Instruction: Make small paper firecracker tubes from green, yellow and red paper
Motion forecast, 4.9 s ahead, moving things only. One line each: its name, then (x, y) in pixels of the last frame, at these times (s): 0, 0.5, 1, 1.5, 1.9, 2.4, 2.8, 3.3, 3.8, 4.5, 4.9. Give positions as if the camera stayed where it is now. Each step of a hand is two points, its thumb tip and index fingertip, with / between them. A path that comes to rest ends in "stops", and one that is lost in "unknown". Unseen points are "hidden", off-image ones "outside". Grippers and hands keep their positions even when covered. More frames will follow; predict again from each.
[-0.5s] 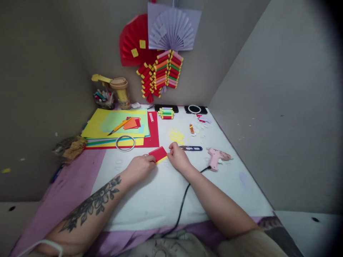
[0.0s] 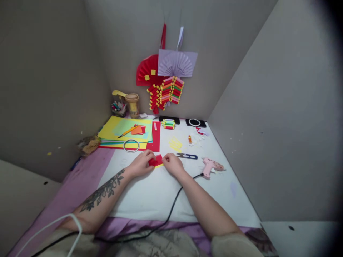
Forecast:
small red paper rectangle with yellow edge: (156, 161) (158, 162) (157, 154) (151, 150) (150, 151) (150, 152) (151, 153) (152, 159) stops
narrow yellow paper strip: hidden hidden hidden hidden hidden hidden (174, 143) (155, 153) (153, 154) stops
left hand: (152, 166)/(156, 161) (151, 167)/(156, 157) (154, 155)/(152, 159) (147, 148)/(145, 153) (146, 149)/(146, 153) (146, 151)/(145, 154) (147, 152)/(147, 154) (148, 154)/(150, 155) (151, 154)/(151, 158) (150, 154)/(154, 157) (150, 153)/(154, 157)
right hand: (165, 159)/(164, 161) (164, 159)/(166, 157) (162, 159)/(167, 161) (172, 151)/(170, 151) (175, 147)/(173, 147) (174, 146)/(173, 147) (177, 142)/(175, 141) (157, 153)/(157, 157) (155, 154)/(155, 157) stops

